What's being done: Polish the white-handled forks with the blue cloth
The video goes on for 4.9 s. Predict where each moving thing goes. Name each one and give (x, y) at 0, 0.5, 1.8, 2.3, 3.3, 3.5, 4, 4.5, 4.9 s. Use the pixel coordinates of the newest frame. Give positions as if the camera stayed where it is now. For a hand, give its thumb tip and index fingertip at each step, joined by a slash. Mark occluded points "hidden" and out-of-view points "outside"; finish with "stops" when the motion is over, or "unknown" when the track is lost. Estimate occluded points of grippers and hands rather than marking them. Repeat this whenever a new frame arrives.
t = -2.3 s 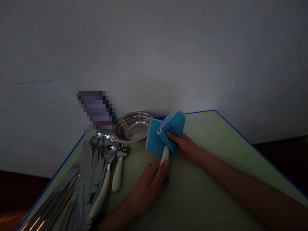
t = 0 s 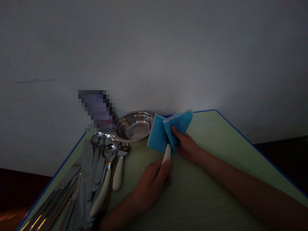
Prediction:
blue cloth: (168, 132) (167, 131) (161, 140) (172, 130) (177, 132) (177, 132) (174, 137) (177, 127) (176, 128)
white-handled fork: (167, 154) (165, 154) (164, 151) (164, 151) (149, 140) (149, 140) (142, 138) (163, 145) (156, 142)
left hand: (170, 161)/(168, 182) (168, 157)/(167, 177) (166, 159)/(167, 179) (167, 158)/(168, 176) (151, 149)/(157, 150) (152, 149)/(159, 153) (146, 147)/(153, 149) (161, 155)/(166, 165) (155, 150)/(162, 158)
right hand: (171, 126)/(165, 127) (167, 136)/(165, 131) (171, 144)/(167, 139) (176, 121)/(166, 122) (182, 120)/(170, 121) (182, 121)/(169, 121) (179, 120)/(166, 123) (182, 121)/(174, 120) (181, 121)/(172, 120)

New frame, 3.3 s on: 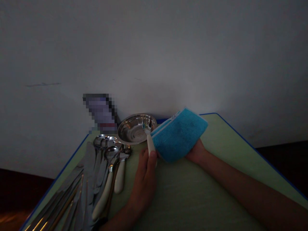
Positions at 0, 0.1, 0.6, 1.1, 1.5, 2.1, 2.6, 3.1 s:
blue cloth: (179, 135) (179, 135) (175, 140) (179, 130) (177, 131) (178, 134) (170, 138) (170, 139)
white-handled fork: (151, 142) (151, 143) (144, 141) (165, 148) (158, 145) (168, 151) (166, 152) (167, 157)
left hand: (153, 152)/(159, 153) (154, 152)/(161, 156) (148, 150)/(155, 151) (163, 158)/(168, 168) (157, 153)/(163, 161) (167, 159)/(171, 176) (167, 159)/(169, 180) (173, 166)/(171, 180)
right hand: (183, 123)/(171, 124) (183, 124)/(171, 124) (180, 123)/(167, 126) (184, 124)/(176, 123) (182, 124)/(173, 123) (180, 124)/(173, 127) (174, 130)/(168, 131) (170, 138)/(169, 136)

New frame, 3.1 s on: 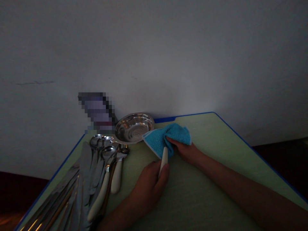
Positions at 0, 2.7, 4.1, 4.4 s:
left hand: (170, 166)/(168, 180) (165, 158)/(161, 180) (163, 158)/(164, 181) (169, 161)/(166, 186)

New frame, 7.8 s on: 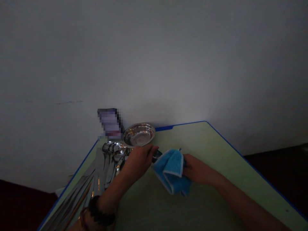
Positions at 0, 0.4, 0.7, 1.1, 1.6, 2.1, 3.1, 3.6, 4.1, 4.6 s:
blue cloth: (173, 171) (179, 174) (176, 171) (182, 165) (171, 167) (171, 172) (178, 164) (178, 165) (177, 164) (156, 181)
white-handled fork: (166, 159) (165, 159) (164, 158) (156, 147) (146, 141) (168, 147) (215, 129) (216, 129) (213, 130) (213, 130)
left hand: (157, 147)/(156, 156) (163, 151)/(162, 158) (159, 147)/(156, 157) (144, 138)/(143, 146) (129, 130)/(127, 142) (152, 131)/(153, 139) (187, 154)/(186, 145) (187, 154)/(186, 147) (170, 148)/(168, 149) (118, 153)/(111, 157)
right hand: (174, 168)/(172, 172) (179, 170)/(178, 177) (178, 167)/(176, 175) (184, 164)/(179, 167) (177, 165)/(172, 160) (187, 141)/(181, 140) (213, 129)/(214, 129) (214, 129)/(218, 127) (187, 142)/(182, 137) (156, 162)/(155, 156)

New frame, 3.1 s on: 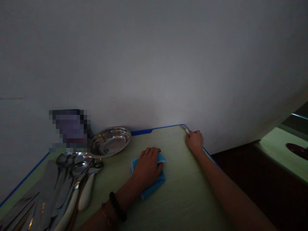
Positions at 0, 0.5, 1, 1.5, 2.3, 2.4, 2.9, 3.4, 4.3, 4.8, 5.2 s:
blue cloth: (150, 175) (150, 176) (147, 177) (122, 199) (122, 201) (122, 200) (127, 199) (148, 155) (162, 161) (174, 183) (153, 176)
white-handled fork: (75, 196) (75, 196) (75, 196) (75, 196) (75, 196) (72, 199) (110, 167) (123, 179) (125, 169) stops
left hand: (160, 162)/(161, 152) (160, 163)/(161, 154) (137, 160)/(136, 161) (72, 171)/(61, 177) (73, 185)/(62, 197) (72, 180)/(59, 194) (100, 153)/(105, 159) (124, 165)/(125, 173) (127, 167)/(127, 164) (127, 167)/(128, 164) (130, 168)/(129, 163)
right hand: (189, 134)/(190, 134) (189, 134)/(192, 132) (160, 150)/(157, 144) (125, 175)/(124, 167) (126, 172)/(123, 170) (126, 172)/(123, 171) (137, 180)/(129, 177) (160, 155)/(166, 141) (165, 148)/(158, 149) (164, 163)/(158, 154) (155, 162)/(157, 145)

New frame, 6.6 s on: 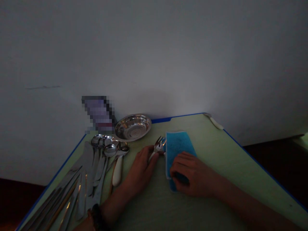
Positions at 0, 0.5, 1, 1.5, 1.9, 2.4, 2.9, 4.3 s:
blue cloth: (180, 159) (180, 162) (182, 166) (182, 164) (171, 163) (172, 151) (168, 164) (186, 182)
white-handled fork: (154, 154) (152, 154) (158, 159) (160, 159) (162, 169) (161, 161) (160, 152) (163, 160)
left hand: (157, 154)/(159, 149) (157, 153)/(159, 149) (163, 160)/(163, 163) (164, 161)/(161, 175) (167, 176)/(167, 180) (166, 175)/(165, 182) (151, 147)/(149, 152) (155, 153)/(154, 153)
right hand: (176, 180)/(172, 178) (174, 180)/(172, 175) (185, 156)/(193, 157) (185, 150)/(178, 146) (174, 167)/(175, 166) (180, 148)/(179, 149) (177, 167)/(176, 162) (178, 173)/(171, 167)

